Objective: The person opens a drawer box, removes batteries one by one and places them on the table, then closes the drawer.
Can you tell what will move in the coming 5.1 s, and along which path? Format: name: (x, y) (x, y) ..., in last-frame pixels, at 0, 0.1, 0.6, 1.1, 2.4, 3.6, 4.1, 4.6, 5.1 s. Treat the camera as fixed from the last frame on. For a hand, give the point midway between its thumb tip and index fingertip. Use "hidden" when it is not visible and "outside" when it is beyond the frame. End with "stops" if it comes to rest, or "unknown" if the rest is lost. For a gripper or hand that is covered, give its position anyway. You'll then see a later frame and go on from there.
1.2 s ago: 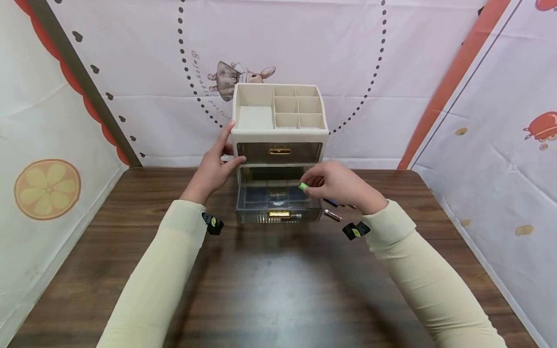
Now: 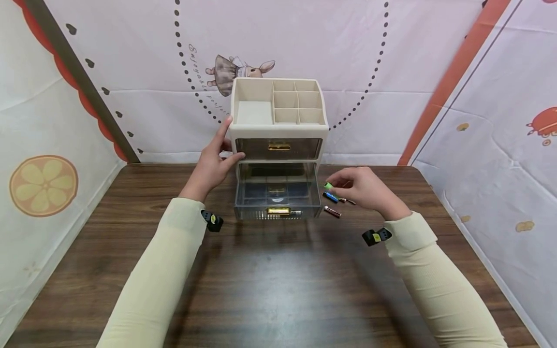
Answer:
green battery: (329, 187) (331, 187) (339, 193) (341, 195) (340, 202) (341, 206) (342, 206) (345, 207) (347, 210)
right hand: (325, 188) (326, 189) (332, 191) (336, 195) (337, 203) (338, 206) (338, 205) (340, 203) (337, 198)

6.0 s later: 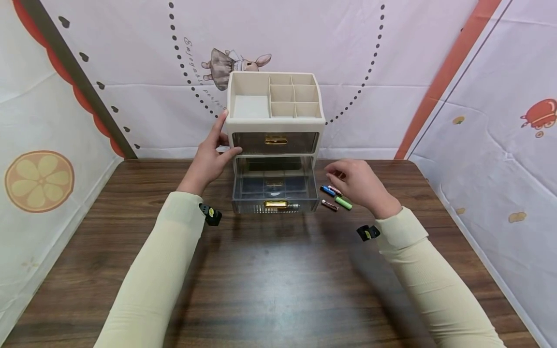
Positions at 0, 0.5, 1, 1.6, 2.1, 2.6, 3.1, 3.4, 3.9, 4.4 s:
black battery: (288, 206) (288, 206) (288, 206) (288, 206) (286, 203) (284, 201) (282, 198) (281, 194) (280, 186) (283, 181)
right hand: (323, 175) (307, 170) (290, 179) (281, 189) (279, 197) (281, 197) (280, 197) (277, 195) (275, 188) (279, 183)

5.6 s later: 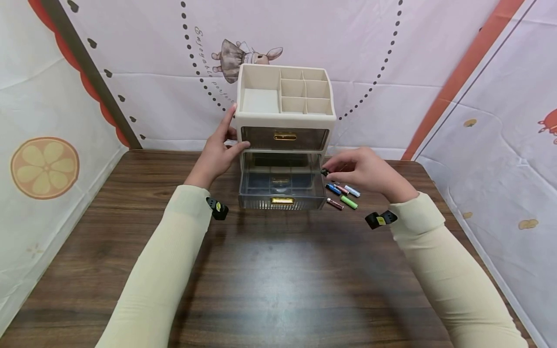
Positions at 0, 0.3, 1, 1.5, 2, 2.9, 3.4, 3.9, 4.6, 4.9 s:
black battery: (326, 173) (335, 174) (350, 182) (355, 191) (357, 196) (356, 200) (357, 201) stops
right hand: (323, 174) (332, 176) (347, 182) (350, 188) (353, 194) (355, 200) (355, 201) (353, 197) (335, 190) (328, 189)

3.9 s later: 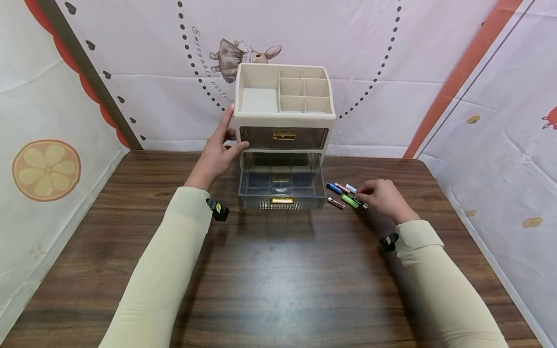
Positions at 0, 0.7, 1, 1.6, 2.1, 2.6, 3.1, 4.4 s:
clear divided drawer with gold handle: (282, 190) (282, 190) (282, 190) (282, 190) (283, 184) (283, 173) (282, 165) (282, 162)
right hand: (354, 196) (335, 189) (328, 188) (317, 200) (319, 189) (315, 173) (313, 159) (313, 153)

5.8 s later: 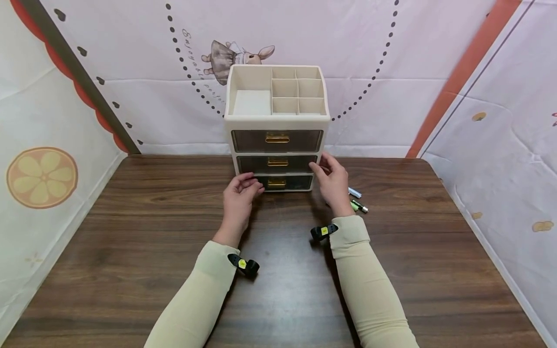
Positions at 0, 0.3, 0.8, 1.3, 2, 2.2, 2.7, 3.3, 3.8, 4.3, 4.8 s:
clear drawer with gold handle: (277, 183) (277, 183) (277, 183) (277, 184) (277, 184) (277, 187) (277, 195) (276, 203) (277, 206) stops
left hand: (253, 179) (257, 181) (262, 182) (267, 181) (267, 182) (267, 185) (267, 195) (265, 210) (266, 215) (265, 217) (260, 214)

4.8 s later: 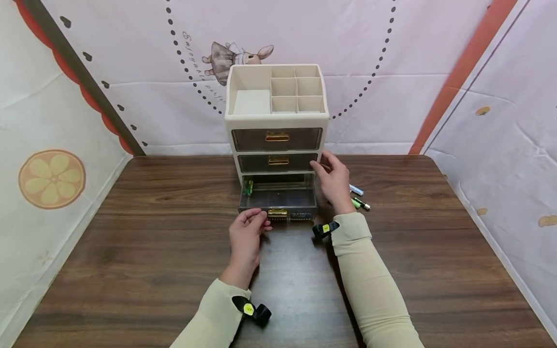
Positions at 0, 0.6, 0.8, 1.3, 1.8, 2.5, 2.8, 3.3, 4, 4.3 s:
yellow battery: hidden hidden hidden hidden hidden hidden hidden (284, 204) (275, 195) (269, 190)
left hand: (261, 212) (263, 195) (267, 192) (274, 199) (277, 204) (277, 207) (278, 208) (279, 206) (271, 196) (264, 192)

